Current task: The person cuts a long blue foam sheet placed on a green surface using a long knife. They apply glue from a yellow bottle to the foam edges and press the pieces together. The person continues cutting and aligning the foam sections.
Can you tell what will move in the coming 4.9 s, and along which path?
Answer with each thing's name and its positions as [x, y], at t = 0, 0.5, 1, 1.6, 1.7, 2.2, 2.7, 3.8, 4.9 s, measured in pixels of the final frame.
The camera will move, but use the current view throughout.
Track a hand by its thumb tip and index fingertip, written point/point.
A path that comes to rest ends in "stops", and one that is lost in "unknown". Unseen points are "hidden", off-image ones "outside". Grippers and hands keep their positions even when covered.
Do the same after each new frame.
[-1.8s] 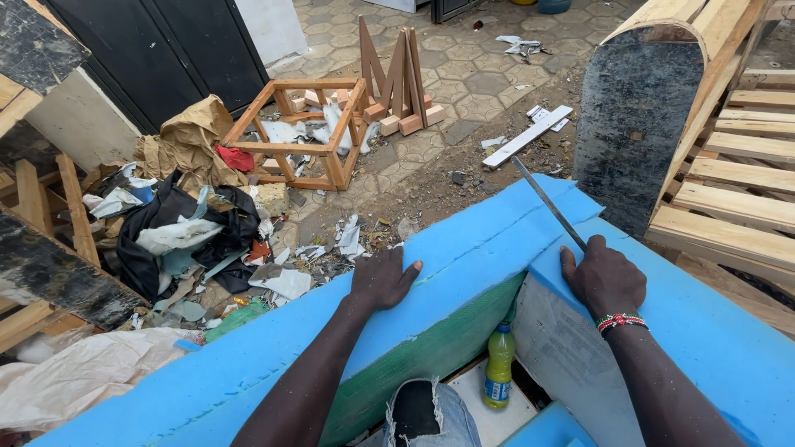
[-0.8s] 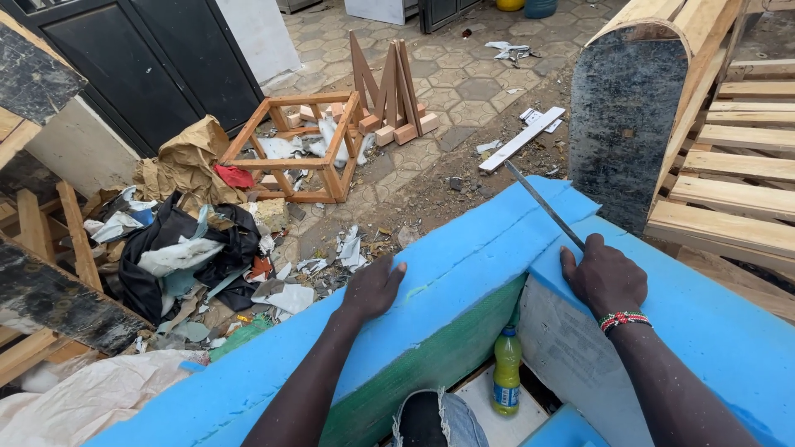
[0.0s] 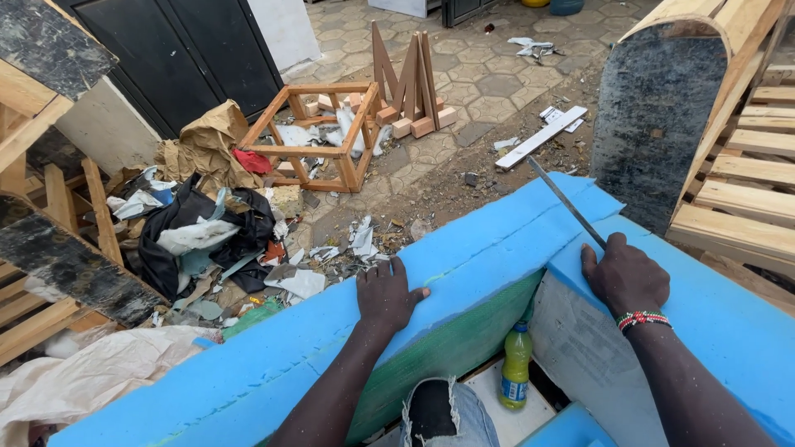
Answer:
left hand: [430, 289]/[393, 257] [444, 331]/[411, 282] [431, 340]/[403, 294] [367, 314]/[354, 296] [362, 319]/[355, 314] [374, 307]/[371, 314] [385, 300]/[379, 306] [454, 270]/[434, 260] [460, 263]/[427, 243]

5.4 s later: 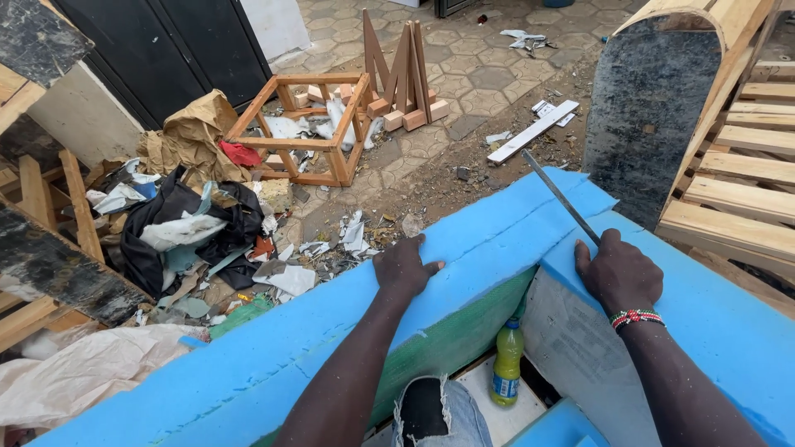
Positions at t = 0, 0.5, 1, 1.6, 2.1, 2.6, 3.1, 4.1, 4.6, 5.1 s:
long knife: [574, 212] [572, 211] [570, 211] [577, 212] [575, 208] [572, 210] [577, 206] hidden hidden [459, 270]
left hand: [444, 261]/[420, 236] [448, 266]/[403, 244] [426, 287]/[404, 243] [410, 266]/[393, 256] [379, 284]/[360, 261] [360, 294]/[340, 277] [352, 314]/[317, 283] [180, 422]/[146, 388] [202, 437]/[175, 389] outside

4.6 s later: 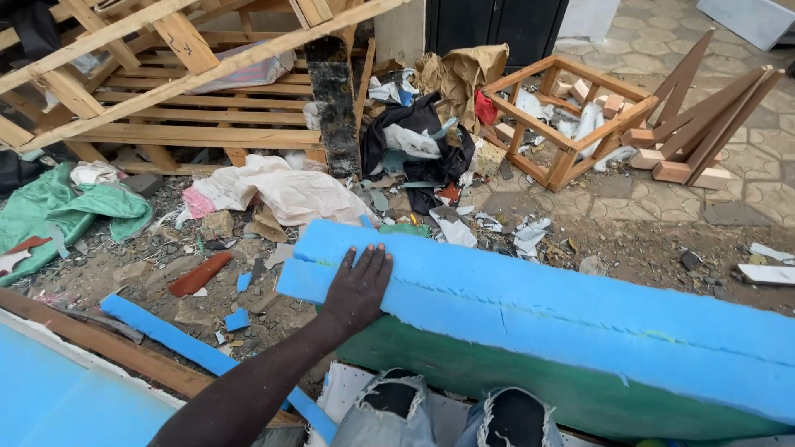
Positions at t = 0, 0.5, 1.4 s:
long knife: hidden [708, 360] [469, 309]
left hand: [383, 300]/[391, 255] [326, 313]/[315, 249] [328, 284]/[318, 248]

